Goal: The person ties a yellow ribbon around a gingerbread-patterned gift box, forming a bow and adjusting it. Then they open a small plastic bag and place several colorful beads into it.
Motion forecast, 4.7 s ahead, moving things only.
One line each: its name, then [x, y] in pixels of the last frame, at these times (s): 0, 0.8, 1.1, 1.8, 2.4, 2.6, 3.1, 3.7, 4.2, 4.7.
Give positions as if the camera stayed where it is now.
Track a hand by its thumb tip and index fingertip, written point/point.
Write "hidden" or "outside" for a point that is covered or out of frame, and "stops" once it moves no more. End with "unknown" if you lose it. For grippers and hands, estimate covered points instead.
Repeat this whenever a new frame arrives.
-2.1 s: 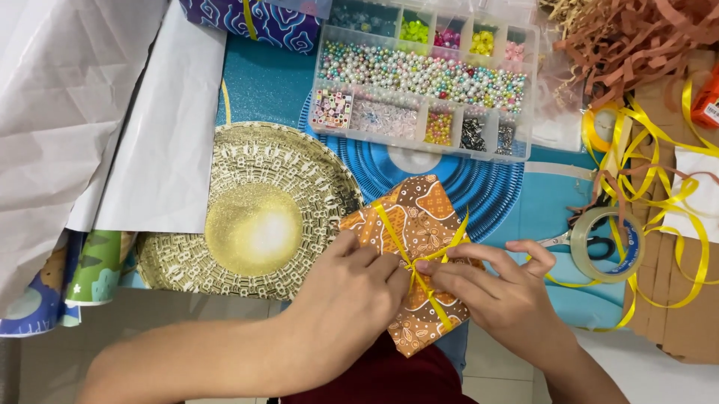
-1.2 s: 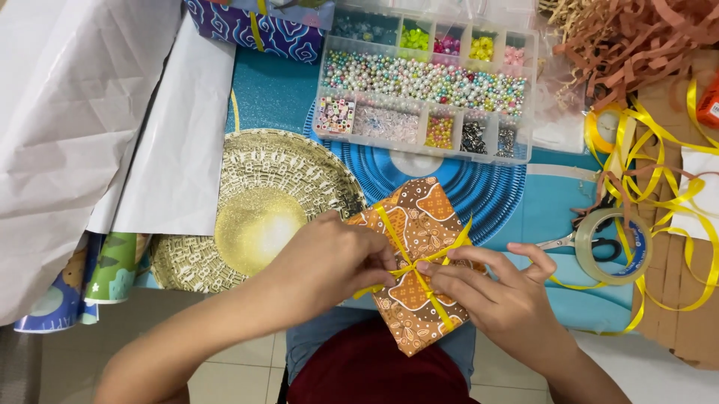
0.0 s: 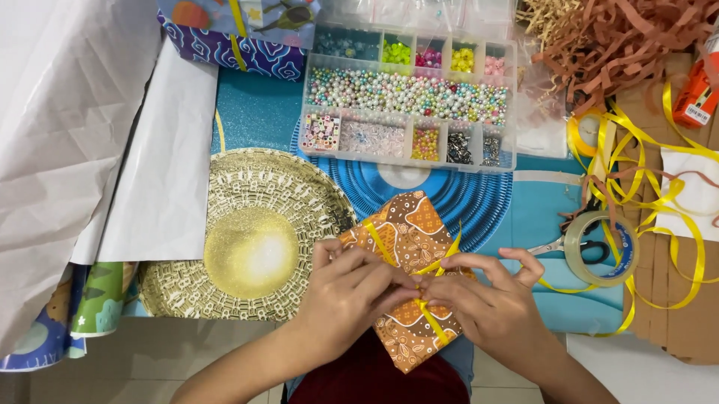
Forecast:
yellow gift ribbon: [419, 294] [414, 293] [417, 293] [412, 285] stops
left hand: [421, 289]/[405, 285] [408, 296]/[413, 271] [411, 288]/[402, 293] [409, 282]/[386, 279] [410, 279]/[385, 277] [410, 279]/[386, 279] [408, 280]/[385, 274] stops
right hand: [448, 283]/[430, 297] [450, 282]/[431, 298] [447, 282]/[436, 297] [427, 272]/[412, 274] [428, 280]/[415, 277] [430, 276]/[416, 276] [422, 288]/[413, 279] [421, 271]/[416, 277] [420, 280]/[410, 258] [422, 275]/[409, 277]

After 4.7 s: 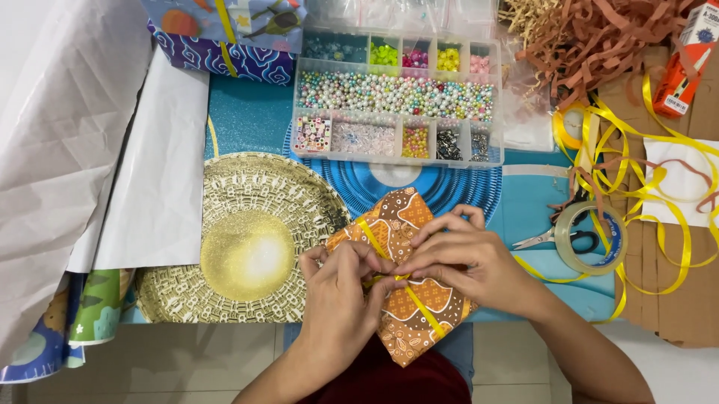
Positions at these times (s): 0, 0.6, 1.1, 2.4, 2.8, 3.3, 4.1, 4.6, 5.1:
left hand: [401, 276]/[374, 267] [402, 277]/[375, 268] [400, 279]/[376, 269] [403, 285]/[372, 274] [402, 286]/[372, 271] [402, 283]/[373, 275] [390, 272]/[395, 269] [397, 273]/[390, 269] [395, 271]/[390, 267]
right hand: [415, 268]/[402, 271] [410, 275]/[404, 273] [410, 275]/[406, 278] [409, 278]/[404, 274] [411, 287]/[411, 278] [412, 276]/[435, 290] [410, 283]/[424, 289] [411, 283]/[423, 289] [428, 293]/[415, 271]

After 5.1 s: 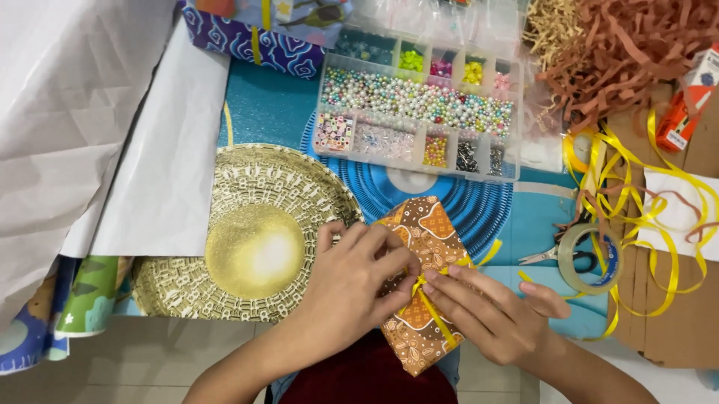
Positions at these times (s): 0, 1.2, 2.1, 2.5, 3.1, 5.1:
orange-brown patterned gift box: [422, 284] [421, 286] [417, 283] [418, 283] [416, 283] [420, 266]
left hand: [415, 279]/[412, 274] [384, 257]/[394, 242] [419, 278]/[413, 275] [409, 277]/[403, 275] [387, 266]/[388, 274] [417, 382]/outside
right hand: [447, 303]/[435, 280] [438, 300]/[454, 291] [449, 283]/[447, 280] [446, 289]/[446, 280] [462, 279]/[453, 289] [516, 262]/[541, 239]

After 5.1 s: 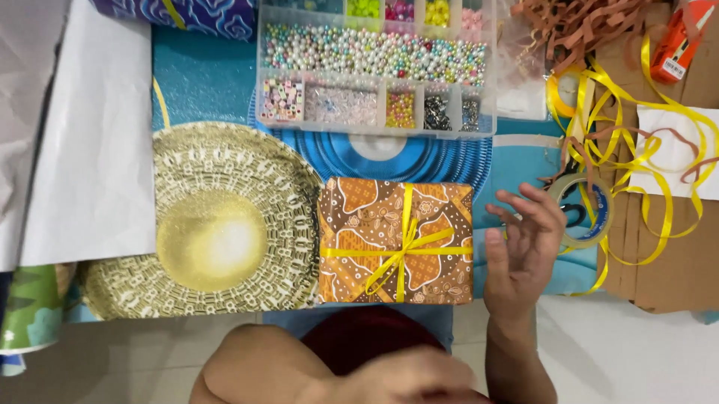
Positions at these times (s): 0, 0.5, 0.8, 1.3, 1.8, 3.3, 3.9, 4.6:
right hand: [492, 229]/[518, 202] [501, 224]/[513, 211] [499, 223]/[506, 214] [450, 323]/[434, 227] [524, 241]/[478, 170] [520, 235]/[503, 155] [502, 208]/[469, 155] [449, 257]/[451, 176]

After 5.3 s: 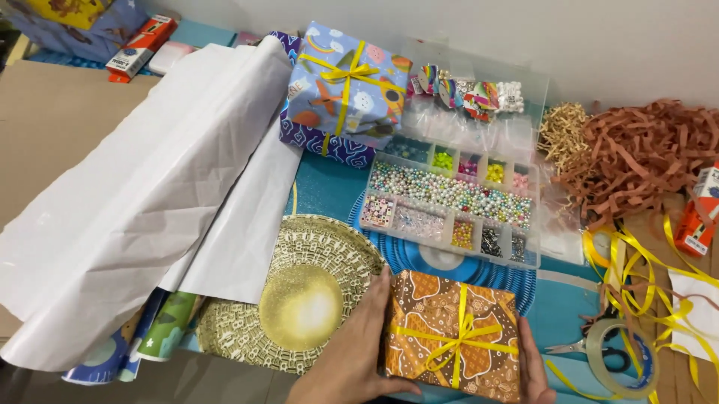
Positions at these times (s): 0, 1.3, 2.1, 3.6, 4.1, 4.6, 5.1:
orange-brown patterned gift box: [453, 336] [398, 41] [368, 46] [359, 65] stops
yellow gift ribbon: [460, 341] [408, 23] [373, 28] [377, 47] stops
small clear plastic bag: hidden hidden hidden [439, 119] [470, 218] [459, 270] [453, 289]
left hand: [422, 398]/[388, 277] [362, 102]/outside [333, 103]/outside [476, 149]/[442, 127] [478, 200]/[470, 194] [462, 269]/[455, 260] [458, 288]/[463, 278]
right hand: [550, 382]/[526, 320] [417, 98]/[488, 33] [383, 91]/[442, 34] [431, 330]/[439, 328] [493, 262]/[492, 265] [467, 265]/[468, 252] [466, 274]/[460, 272]

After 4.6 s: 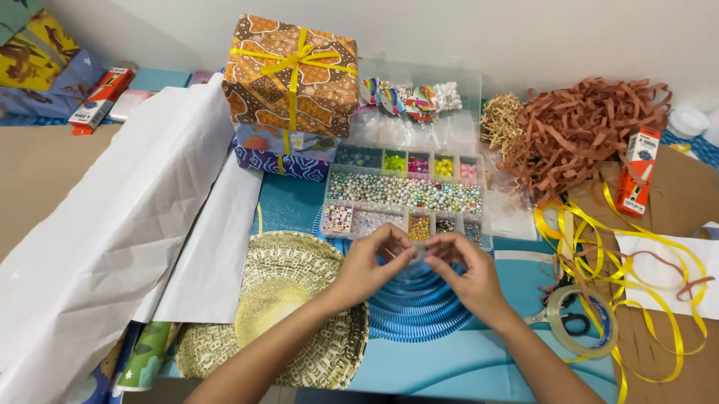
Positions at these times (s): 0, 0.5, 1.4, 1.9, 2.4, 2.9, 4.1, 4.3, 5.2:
small clear plastic bag: [416, 261] [413, 280] [403, 262] [411, 265] [409, 262] [412, 263] [405, 294] [402, 290] [420, 301]
left hand: [417, 259]/[410, 252] [415, 278]/[423, 268] [418, 277]/[407, 250] [420, 275]/[411, 265] [413, 269]/[409, 267] [413, 271]/[417, 264] [417, 282]/[414, 254] [417, 281]/[407, 254] [414, 301]/[424, 279]
right hand: [423, 255]/[423, 244] [422, 263]/[417, 263] [424, 269]/[418, 260] [425, 264]/[428, 251] [419, 273]/[420, 258] [422, 271]/[420, 261] [426, 279]/[413, 271] [414, 285]/[414, 271] [423, 283]/[420, 280]

